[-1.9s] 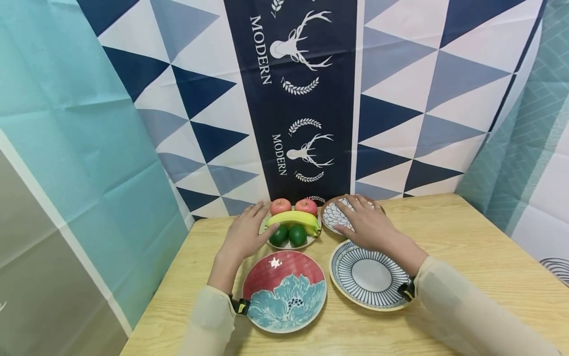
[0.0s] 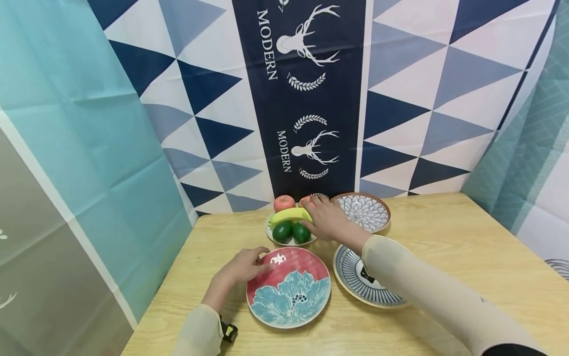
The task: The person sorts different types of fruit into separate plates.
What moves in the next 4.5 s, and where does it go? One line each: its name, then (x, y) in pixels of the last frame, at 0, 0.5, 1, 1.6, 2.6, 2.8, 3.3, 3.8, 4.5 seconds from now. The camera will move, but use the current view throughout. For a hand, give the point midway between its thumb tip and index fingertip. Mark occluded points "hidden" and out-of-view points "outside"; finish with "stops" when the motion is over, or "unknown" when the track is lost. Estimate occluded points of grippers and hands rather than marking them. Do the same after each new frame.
yellow banana: (293, 214) (293, 214) (293, 214) (290, 214) (289, 214) (289, 212) (285, 209) (276, 226) (277, 261)
right hand: (310, 212) (306, 208) (301, 206) (298, 211) (299, 215) (300, 212) (294, 210) (284, 229) (283, 261)

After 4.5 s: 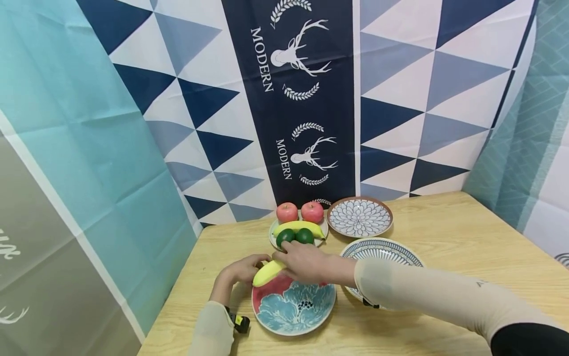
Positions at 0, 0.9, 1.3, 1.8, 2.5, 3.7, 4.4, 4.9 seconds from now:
yellow banana: (279, 266) (285, 283) (285, 282) (285, 283) (291, 281) stops
yellow banana: (299, 226) (299, 226) (299, 226) (299, 226) (299, 226) (299, 226) (289, 221) (283, 218)
right hand: (286, 266) (288, 286) (288, 286) (287, 286) (290, 246) (299, 220) unknown

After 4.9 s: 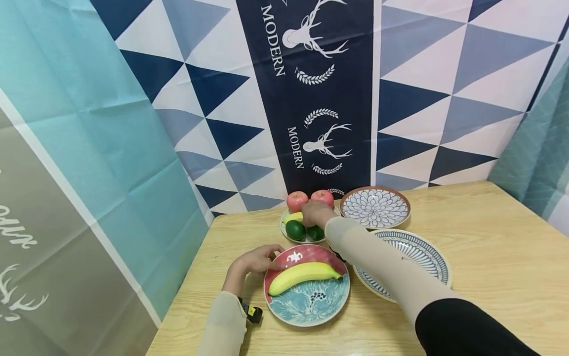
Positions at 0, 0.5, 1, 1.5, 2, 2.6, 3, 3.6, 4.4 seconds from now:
yellow banana: (298, 217) (299, 217) (299, 216) (298, 211) (297, 213) (292, 226) (291, 239) (292, 266) (296, 293)
right hand: (314, 220) (318, 219) (315, 217) (311, 209) (306, 211) (299, 228) (300, 239) (299, 265) (307, 293)

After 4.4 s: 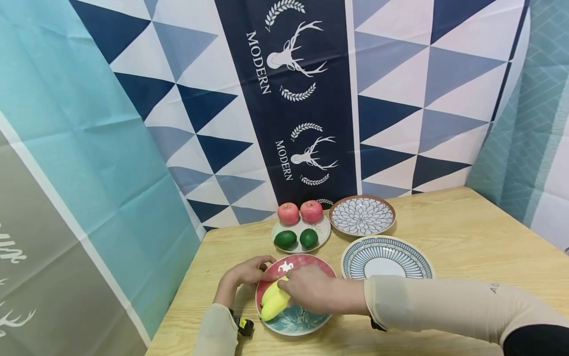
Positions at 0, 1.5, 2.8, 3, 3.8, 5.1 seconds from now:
yellow banana: (286, 300) (300, 300) stops
right hand: (296, 299) (299, 277) (368, 214) (380, 216) (401, 241) (413, 248)

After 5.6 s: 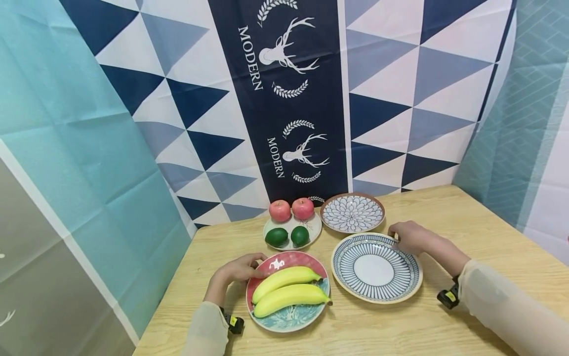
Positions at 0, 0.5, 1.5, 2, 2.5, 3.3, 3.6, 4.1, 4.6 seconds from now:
left hand: (278, 271) (278, 271) (272, 260) (289, 231) (302, 220) (320, 225) (324, 231) (319, 244) (319, 242)

